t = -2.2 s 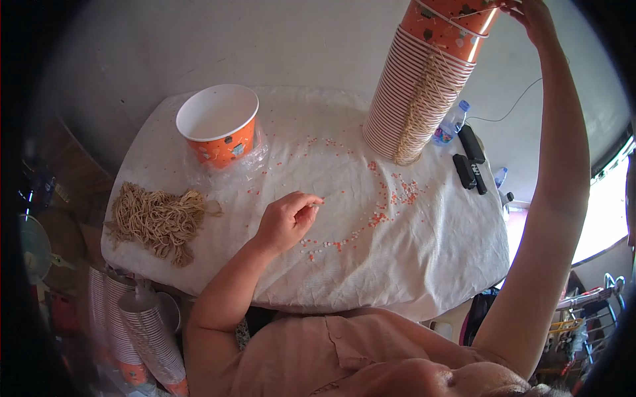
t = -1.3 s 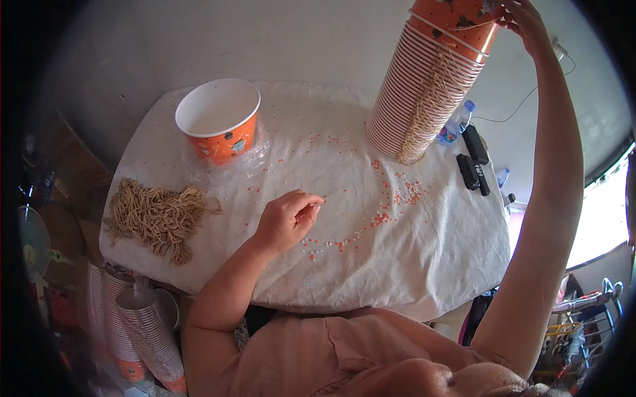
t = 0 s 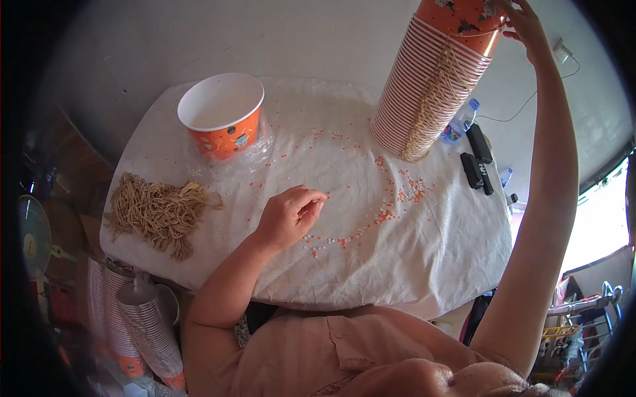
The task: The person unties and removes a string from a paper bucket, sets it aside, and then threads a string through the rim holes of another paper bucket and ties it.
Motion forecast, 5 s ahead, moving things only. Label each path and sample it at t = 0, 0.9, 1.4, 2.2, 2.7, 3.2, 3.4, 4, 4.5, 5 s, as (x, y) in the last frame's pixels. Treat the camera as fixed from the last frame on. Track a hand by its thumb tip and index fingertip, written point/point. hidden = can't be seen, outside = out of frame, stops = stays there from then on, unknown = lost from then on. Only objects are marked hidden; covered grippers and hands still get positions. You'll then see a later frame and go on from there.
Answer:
orange paper bucket with white interior: (223, 117) (223, 117) (223, 117) (223, 117) (223, 117) (223, 117) (227, 112) (269, 92) (320, 83) (316, 40)
clear plastic bag: (237, 160) (237, 160) (237, 160) (237, 160) (237, 160) (237, 160) (237, 160) (294, 147) (324, 123) (326, 94)
left hand: (320, 204)/(322, 200) (315, 203)/(320, 197) (317, 201)/(318, 196) (306, 194)/(309, 187) (299, 190)/(301, 180) (268, 171)/(260, 154) (263, 177)/(252, 165) (280, 179)/(278, 168) (280, 177)/(277, 158) (283, 179)/(280, 164)
right hand: outside outside/(502, 1) outside/(503, 0) (498, 15)/(511, 5) (390, 101)/(387, 68) (258, 136)/(244, 109) (254, 124)/(251, 112) (306, 100)/(310, 90) (335, 99)/(339, 91) (341, 66)/(345, 61)

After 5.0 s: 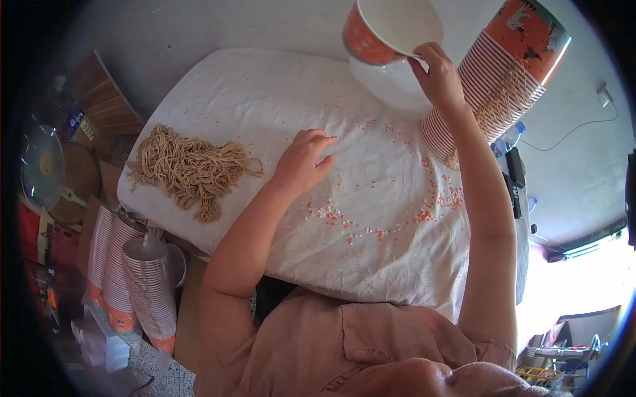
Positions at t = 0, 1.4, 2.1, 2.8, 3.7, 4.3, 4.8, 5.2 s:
orange paper bucket with white interior: (391, 30) (371, 127) (373, 142) (375, 142) (364, 136) (359, 135) (345, 119) (336, 112)
clear plastic bag: (390, 84) (410, 76) (410, 76) (410, 76) (410, 76) (410, 76) (568, 117) (452, 178)
left hand: (332, 159)/(332, 143) (347, 150)/(321, 106) (367, 178)/(337, 111) (368, 184)/(338, 112) (364, 173)/(331, 114) (359, 176)/(322, 118) (356, 159)/(311, 106) (352, 170)/(319, 118)
right hand: (411, 61)/(416, 56) (416, 138)/(413, 122) (414, 166)/(409, 159) (404, 178)/(397, 175) (546, 136)/(548, 137) (528, 118)/(548, 115) (586, 131)/(589, 123) (467, 174)/(458, 149)

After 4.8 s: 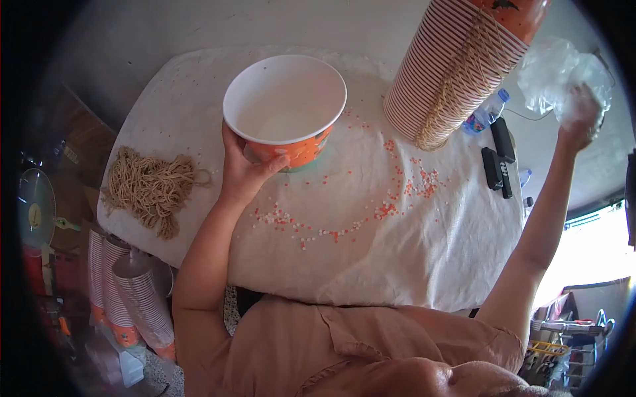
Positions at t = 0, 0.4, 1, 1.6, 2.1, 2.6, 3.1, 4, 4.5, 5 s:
orange paper bucket with white interior: (285, 112) (274, 104) stops
clear plastic bag: (561, 81) (428, 160) (392, 160) (381, 138) (365, 105) (362, 87) (368, 53) (368, 54) (357, 45) (310, 54)
left hand: (290, 159)/(240, 107) (280, 175)/(218, 131) (341, 176)/(351, 160) (394, 209)/(399, 169) (357, 129)/(353, 109) (367, 160)/(368, 127) (352, 188)/(358, 147) (311, 208)/(317, 181) (309, 198)/(313, 178) (309, 193)/(314, 177)
right hand: (582, 99)/(586, 90) (426, 163)/(414, 132) (415, 148)/(414, 130) (374, 119)/(372, 114) (369, 159)/(360, 129) (349, 116)/(355, 95) (362, 82)/(354, 61) (341, 55)/(355, 46) (335, 75)/(340, 52) (392, 92)/(388, 67)

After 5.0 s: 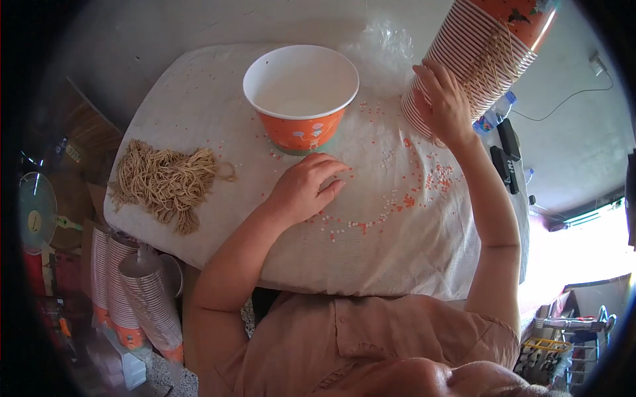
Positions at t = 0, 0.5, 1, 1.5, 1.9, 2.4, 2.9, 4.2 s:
orange paper bucket with string handle: (519, 17) (516, 16) (504, 11) (503, 4) stops
orange paper bucket with white interior: (301, 98) (301, 98) (301, 98) (301, 98) (301, 98) (316, 106) (322, 122) (331, 120)
tall stack of paper buckets: (470, 67) (468, 69) (460, 58) stops
left hand: (342, 184)/(346, 169) (340, 182)/(343, 169) (338, 182)/(339, 168) (295, 147)/(292, 136) (264, 125)/(231, 95) (318, 142)/(260, 94) (318, 147)/(264, 97) (344, 168)/(278, 92)
right hand: (418, 92)/(416, 68) (414, 124)/(413, 110) (401, 104)/(400, 98) (400, 115)/(397, 107) (365, 116)/(359, 88) (342, 131)/(334, 116) (371, 126)/(363, 111) (367, 149)/(367, 143)

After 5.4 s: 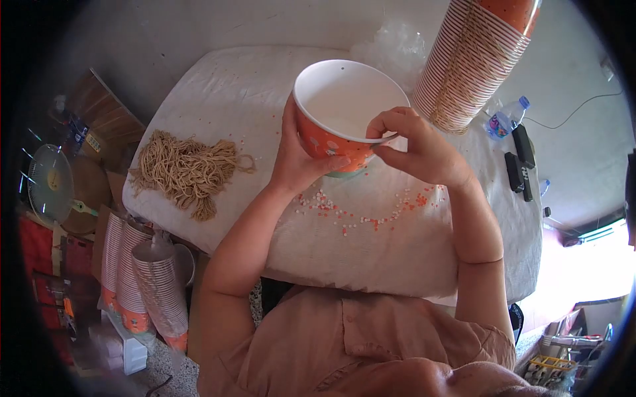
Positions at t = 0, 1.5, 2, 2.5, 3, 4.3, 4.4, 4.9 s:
orange paper bucket with white interior: (348, 117) (354, 118) (348, 121) (356, 119) (372, 120) stops
left hand: (358, 162)/(301, 87) (333, 155)/(323, 137) (333, 151)/(325, 129) (335, 150)/(327, 124) (269, 189)/(266, 182) (211, 171)/(209, 167) (211, 161)/(209, 159) (219, 156)/(219, 153)

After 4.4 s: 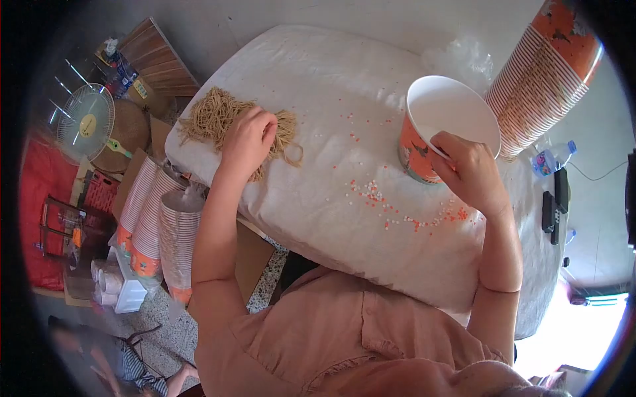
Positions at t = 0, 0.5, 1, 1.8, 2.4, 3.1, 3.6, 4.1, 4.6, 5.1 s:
piece of tan twine: hidden hidden (287, 147) (346, 179) (343, 174) (345, 176) (344, 176) (348, 177) stops
left hand: (273, 127)/(271, 124) (280, 124)/(280, 121) (276, 127)/(275, 125) (441, 167)/(439, 163) (423, 146)/(425, 142) (424, 153)/(429, 151) (426, 151)/(428, 149) (428, 160)/(428, 154) stops
right hand: (436, 157)/(438, 151) (438, 158)/(439, 150) (438, 157)/(439, 151) (434, 160)/(439, 149) (451, 148)/(450, 134) (442, 156)/(446, 149) (447, 153)/(451, 144) (439, 159)/(441, 153) (444, 157)/(445, 152) (439, 162)/(442, 152)

